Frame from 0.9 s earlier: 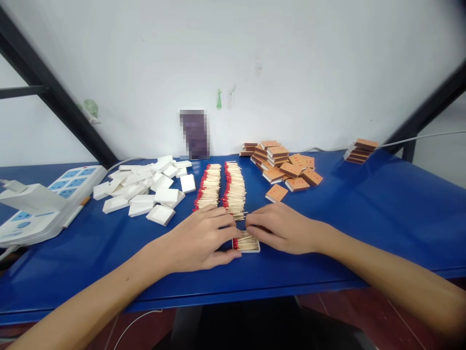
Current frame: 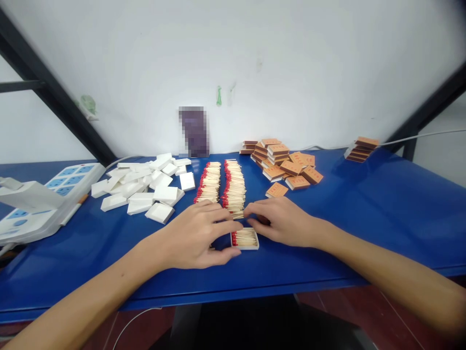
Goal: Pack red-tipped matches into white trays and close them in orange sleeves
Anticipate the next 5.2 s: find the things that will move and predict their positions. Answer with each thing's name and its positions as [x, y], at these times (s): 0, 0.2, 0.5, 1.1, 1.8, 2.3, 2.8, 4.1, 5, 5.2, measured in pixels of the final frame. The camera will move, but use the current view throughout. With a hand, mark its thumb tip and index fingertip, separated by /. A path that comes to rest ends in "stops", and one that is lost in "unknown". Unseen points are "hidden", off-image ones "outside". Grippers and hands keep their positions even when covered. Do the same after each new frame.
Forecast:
left hand: [238, 248]/[241, 232] [233, 240]/[237, 224] [233, 247]/[233, 223] [232, 251]/[236, 225] [232, 247]/[235, 225] [233, 248]/[236, 224] [234, 249]/[238, 224] [233, 250]/[238, 228] [230, 244]/[242, 217] [231, 245]/[240, 218]

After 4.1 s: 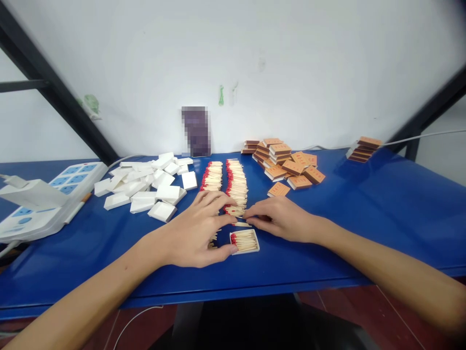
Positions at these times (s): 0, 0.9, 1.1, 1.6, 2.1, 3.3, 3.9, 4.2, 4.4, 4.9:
white matchbox tray: [245, 241] [245, 241] [245, 241] [245, 242] [246, 251] [246, 251] [246, 249] [245, 246] stops
left hand: [236, 249]/[241, 226] [233, 243]/[245, 216] [233, 243]/[243, 217] [236, 250]/[239, 230] [235, 266]/[240, 242] [238, 269]/[238, 237] [238, 262]/[234, 242] [237, 258]/[235, 239] [236, 256]/[235, 238] [236, 254]/[233, 238]
right hand: [249, 222]/[243, 224] [248, 219]/[243, 219] [249, 219]/[244, 220] [247, 225]/[244, 225] [246, 235]/[245, 227] [250, 228]/[248, 227] stops

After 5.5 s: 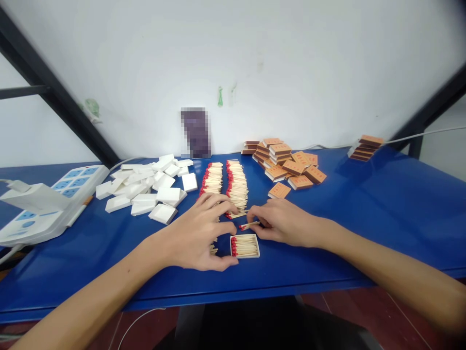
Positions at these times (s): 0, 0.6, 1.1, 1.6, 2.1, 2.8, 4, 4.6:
small bunch of red-tipped matches: [248, 226] [246, 239] [249, 228] [248, 229] [250, 227] [252, 226] [249, 222] [253, 226]
right hand: [254, 227]/[255, 229] [251, 243]/[252, 243] [257, 230]/[252, 230] [251, 231]/[256, 231] [255, 228]/[257, 229] [260, 228]/[256, 228] [256, 221]/[258, 223] [264, 231]/[267, 231]

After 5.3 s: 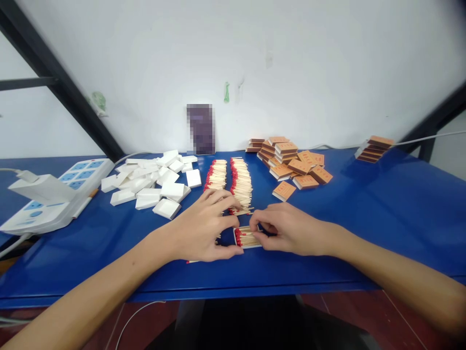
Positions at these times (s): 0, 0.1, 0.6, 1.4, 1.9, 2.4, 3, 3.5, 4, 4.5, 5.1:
orange matchbox sleeve: [284, 192] [284, 192] [284, 192] [284, 192] [284, 192] [284, 192] [281, 194] [275, 203] [266, 228] [256, 235] [247, 240]
left hand: [244, 251]/[232, 233] [244, 251]/[232, 233] [244, 251]/[234, 233] [244, 252]/[234, 234] [241, 255]/[243, 223] [240, 248]/[236, 230] [240, 245]/[235, 229] [239, 243]/[233, 229] [236, 239]/[234, 229] [244, 250]/[239, 231] [245, 258]/[231, 234]
right hand: [260, 237]/[261, 238] [259, 240]/[258, 242] [252, 240]/[251, 241] [249, 237]/[257, 238] [261, 215]/[266, 220] [263, 218]/[265, 221] [277, 197]/[272, 197] [287, 212]/[278, 208] [266, 242]/[266, 227] [260, 250]/[259, 236] [250, 260]/[256, 254]

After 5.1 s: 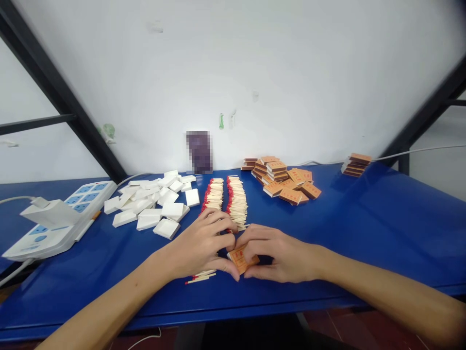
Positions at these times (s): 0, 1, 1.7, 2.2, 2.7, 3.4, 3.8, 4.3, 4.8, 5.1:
orange matchbox sleeve: [243, 258] [365, 153] [360, 156] stops
white matchbox tray: [192, 197] [192, 197] [192, 197] [192, 197] [192, 196] [188, 191] [191, 199] [207, 215] [247, 255] [246, 257]
right hand: [246, 278]/[252, 271] [364, 150]/[365, 148] [348, 178]/[345, 177] [363, 160]/[361, 149] [354, 155]/[351, 153] [259, 194]/[262, 197] [273, 196]/[262, 191] [256, 211]/[261, 211] [255, 215]/[246, 210] [257, 230]/[248, 230]

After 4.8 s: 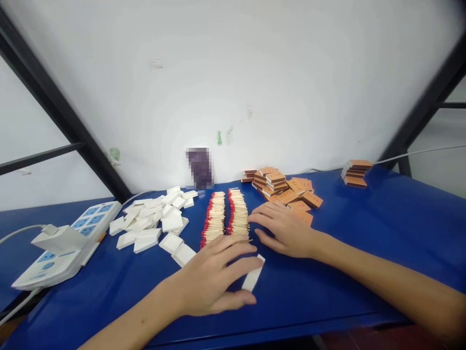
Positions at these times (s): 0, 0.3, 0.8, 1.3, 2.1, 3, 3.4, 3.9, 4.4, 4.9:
white matchbox tray: [253, 274] [252, 276] [261, 286] [253, 277] stops
left hand: [255, 303]/[262, 267] [206, 234]/[207, 242] [199, 224]/[193, 239] [204, 233]/[198, 243] [206, 233]/[206, 235] [202, 223]/[203, 227] [201, 225]/[204, 223] [204, 229]/[207, 229] [238, 230]/[234, 237] [232, 254]/[238, 254]
right hand: [258, 230]/[249, 225] [261, 246]/[252, 247] [258, 295]/[236, 283] [257, 297]/[256, 279] [253, 260]/[252, 263] [253, 255]/[245, 254] [252, 252]/[252, 258] [251, 253]/[244, 257] [251, 250]/[251, 256] [250, 249]/[247, 260]

